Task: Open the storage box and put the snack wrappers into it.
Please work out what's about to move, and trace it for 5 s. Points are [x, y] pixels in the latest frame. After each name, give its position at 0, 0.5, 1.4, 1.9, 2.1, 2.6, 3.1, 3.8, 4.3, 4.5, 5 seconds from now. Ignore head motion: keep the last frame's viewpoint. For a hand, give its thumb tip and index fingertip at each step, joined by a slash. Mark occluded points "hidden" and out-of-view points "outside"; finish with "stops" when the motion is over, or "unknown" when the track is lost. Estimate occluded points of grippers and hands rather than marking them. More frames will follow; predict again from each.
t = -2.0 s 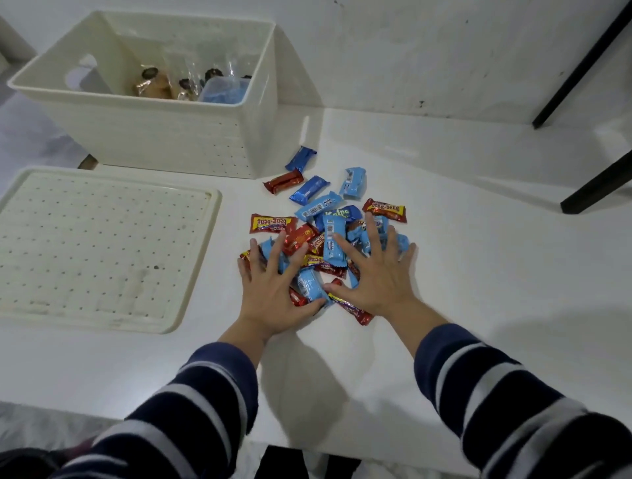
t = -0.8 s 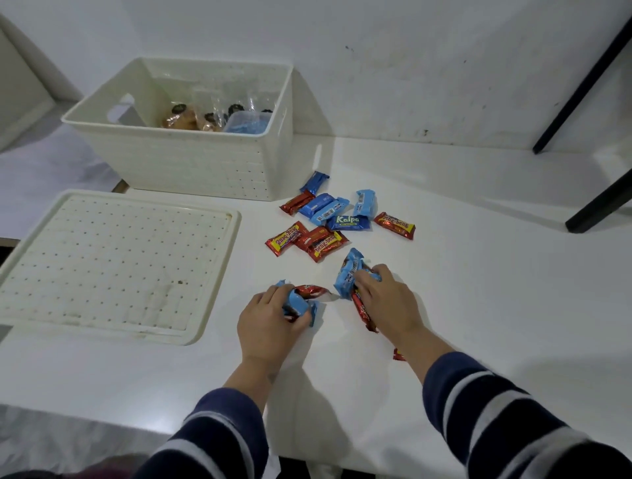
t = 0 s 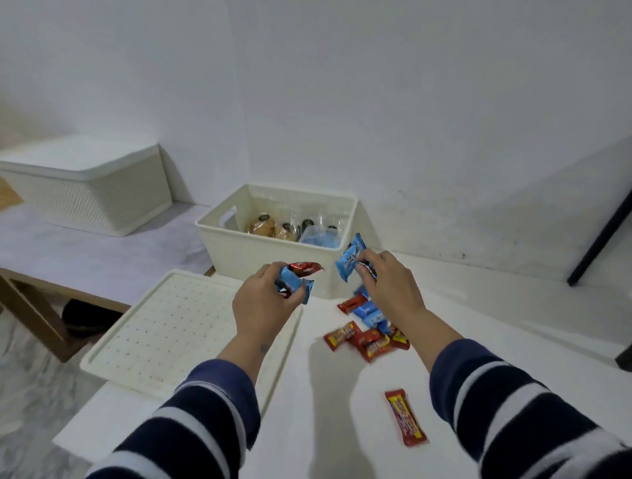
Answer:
bunch of light blue and red snack packets: [296, 278] [250, 186] [239, 239] hidden hidden hidden hidden hidden hidden hidden hidden
bunch of mostly light blue snack packets: [354, 258] [282, 176] [278, 245] [278, 245] [278, 245] [278, 245] [278, 245] hidden hidden hidden hidden
bunch of dark blue, light blue and red snack packets: [357, 312] [357, 312] [357, 312] [357, 312] [357, 312] [375, 312] [366, 326] [359, 354] [359, 346] [358, 344] [352, 342]
bunch of blue Kalpa and red Beng-Beng snack packets: [383, 341] [383, 341] [383, 341] [383, 341] [383, 341] [403, 320] [402, 337] [396, 378] [392, 364] stops
left hand: [305, 283]/[290, 268] [260, 196]/[256, 187] [253, 234]/[260, 221] [328, 227]/[337, 212] [366, 248]/[372, 233] [380, 307]/[384, 299] [374, 323]/[379, 314] [360, 372]/[365, 348] [355, 357]/[364, 342] [352, 352]/[360, 339] [351, 351]/[356, 337]
right hand: [359, 264]/[359, 257] [282, 176]/[284, 177] [264, 224]/[270, 220] [334, 217]/[344, 209] [372, 238]/[381, 230] [401, 320]/[405, 307] [393, 336]/[399, 322] [367, 394]/[384, 364] [379, 373]/[388, 372] [383, 371]/[393, 370] [383, 372]/[396, 366]

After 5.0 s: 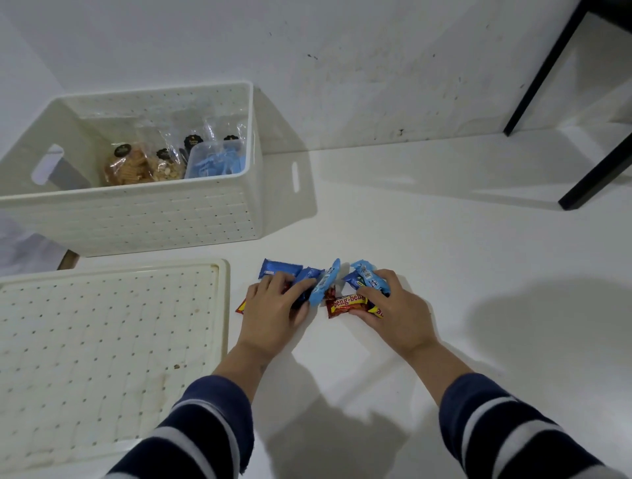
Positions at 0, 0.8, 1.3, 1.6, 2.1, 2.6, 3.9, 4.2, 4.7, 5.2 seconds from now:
white perforated box lid: [104, 356] [104, 356] [104, 356] [104, 356] [104, 356] [104, 356] [104, 356] [104, 356] [100, 359] [24, 330]
bunch of dark blue, light blue and red snack packets: [304, 281] [324, 267] [335, 262] [317, 272] [267, 241] [71, 115] hidden hidden hidden hidden
bunch of blue Kalpa and red Beng-Beng snack packets: [357, 290] [364, 290] [362, 291] [373, 293] [343, 237] [176, 89] hidden hidden hidden hidden
left hand: [306, 300]/[307, 279] [346, 298]/[342, 254] [345, 283]/[339, 264] [327, 291]/[318, 267] [281, 252]/[270, 222] [88, 117]/[74, 94] [3, 171]/[20, 162] outside outside outside
right hand: [351, 309]/[362, 294] [349, 308]/[359, 293] [351, 308]/[361, 293] [367, 309]/[374, 296] [338, 251]/[348, 232] [169, 109]/[184, 84] [63, 188]/[95, 182] [81, 307]/[111, 275] [139, 400]/[196, 338] [82, 394]/[150, 308]

